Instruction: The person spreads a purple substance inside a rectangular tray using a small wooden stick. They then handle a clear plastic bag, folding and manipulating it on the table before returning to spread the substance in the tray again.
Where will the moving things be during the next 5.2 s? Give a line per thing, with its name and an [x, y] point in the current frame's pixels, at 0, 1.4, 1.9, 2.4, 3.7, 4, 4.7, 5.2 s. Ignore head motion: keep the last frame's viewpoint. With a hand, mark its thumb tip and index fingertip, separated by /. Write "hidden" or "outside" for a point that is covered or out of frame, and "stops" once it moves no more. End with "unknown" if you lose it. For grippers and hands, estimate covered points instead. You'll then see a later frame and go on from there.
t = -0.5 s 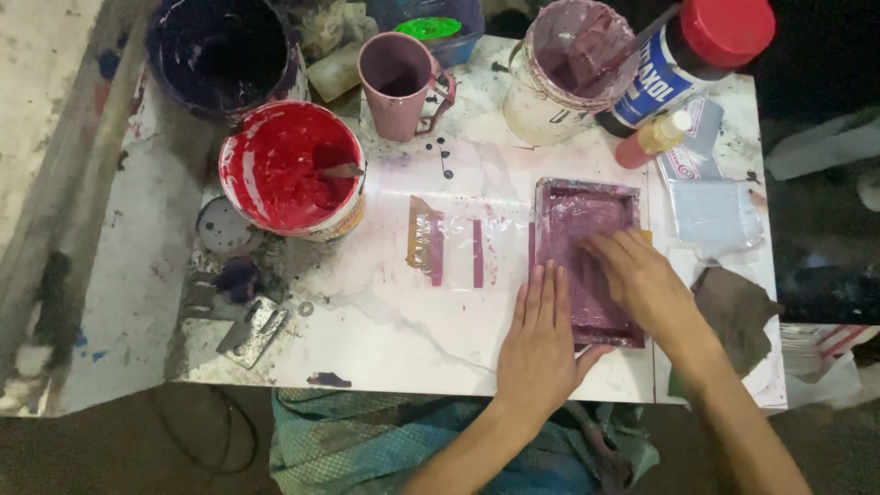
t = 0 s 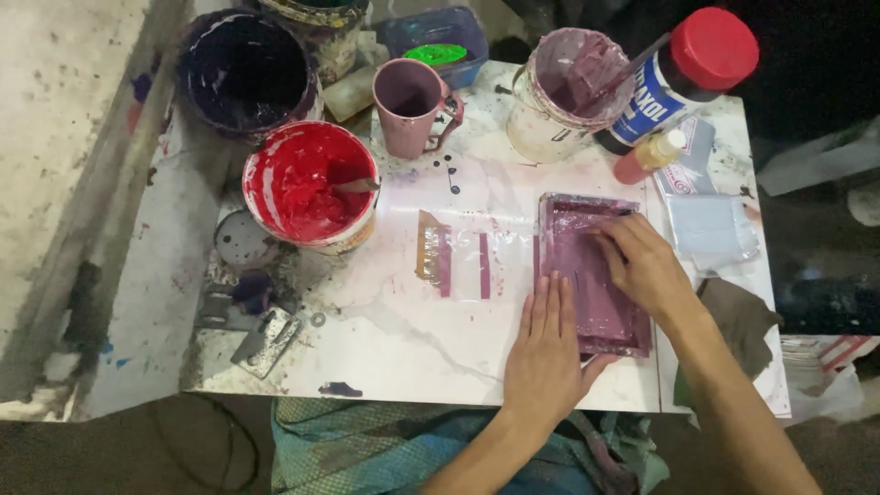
small wooden spreading stick: [595, 231] [601, 262] [609, 247] [621, 307] [617, 252] [600, 295] [600, 293] [607, 235]
right hand: [598, 244]/[590, 234] [600, 271]/[589, 255] [611, 260]/[601, 248] [619, 313]/[609, 305] [614, 260]/[605, 253] [601, 301]/[594, 289] [604, 301]/[594, 284] [611, 246]/[603, 229]

